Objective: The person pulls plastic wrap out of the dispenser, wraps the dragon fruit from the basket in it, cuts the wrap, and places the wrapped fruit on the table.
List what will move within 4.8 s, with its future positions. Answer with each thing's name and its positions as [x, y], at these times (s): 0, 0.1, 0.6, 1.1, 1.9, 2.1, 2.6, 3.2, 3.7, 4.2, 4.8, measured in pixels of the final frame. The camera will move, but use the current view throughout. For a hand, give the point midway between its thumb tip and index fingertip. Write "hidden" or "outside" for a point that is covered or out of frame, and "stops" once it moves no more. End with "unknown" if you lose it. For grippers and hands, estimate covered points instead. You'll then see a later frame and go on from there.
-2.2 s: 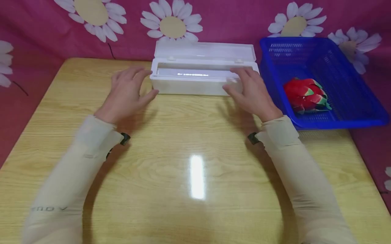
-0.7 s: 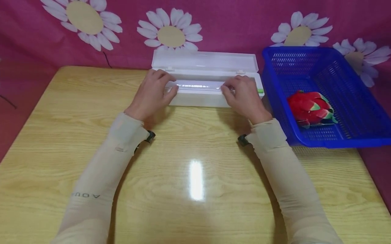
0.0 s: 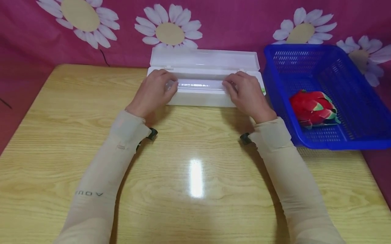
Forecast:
clear plastic wrap: [200, 84] [200, 84] [202, 84] [202, 82] [202, 80] [202, 80] [203, 79] stops
left hand: [180, 84] [179, 85] [183, 85] [180, 82] [180, 76] [180, 75] [179, 74] [179, 73] [178, 72] [178, 73] [177, 75]
right hand: [226, 85] [226, 84] [227, 81] [229, 79] [231, 75] [231, 75] [232, 73] [234, 73] [235, 71] stops

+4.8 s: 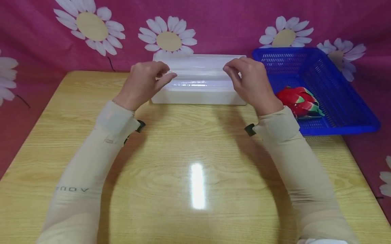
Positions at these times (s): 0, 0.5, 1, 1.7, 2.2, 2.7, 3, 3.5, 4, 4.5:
clear plastic wrap: [197, 77] [198, 75] [198, 72] [198, 68] [199, 65] [200, 61] [199, 58] [199, 53] [200, 50] [199, 45]
left hand: [175, 76] [173, 72] [172, 66] [171, 58] [169, 52] [169, 45] [168, 39] [166, 32] [164, 23] [162, 9]
right hand: [226, 70] [228, 67] [228, 60] [232, 51] [233, 44] [235, 38] [235, 34] [236, 26] [236, 16] outside

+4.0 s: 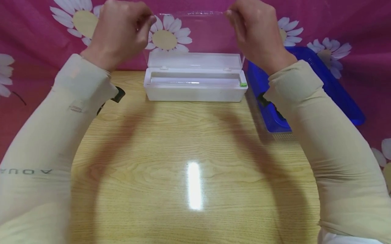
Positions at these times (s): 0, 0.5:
left hand: [160, 22] [158, 9]
right hand: [229, 16] outside

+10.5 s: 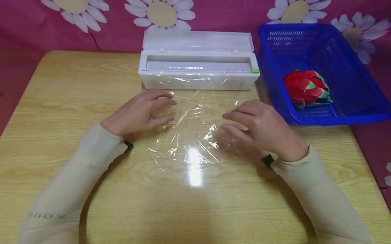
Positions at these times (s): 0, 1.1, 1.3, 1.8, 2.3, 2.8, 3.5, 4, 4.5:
left hand: [177, 113] [178, 118] [177, 120] [178, 124] stops
right hand: [223, 123] [267, 90] [279, 85] [297, 78] [302, 77] [300, 78] [295, 85] stops

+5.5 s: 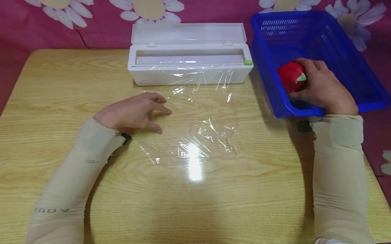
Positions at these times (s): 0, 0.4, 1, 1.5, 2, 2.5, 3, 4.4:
red dragon fruit: [298, 78] [297, 77] [299, 73] [302, 69] [306, 65] [309, 61] [309, 59] [271, 63]
right hand: [290, 80] [290, 79] [291, 76] [297, 70] [300, 66] [304, 60] [303, 58] [265, 66]

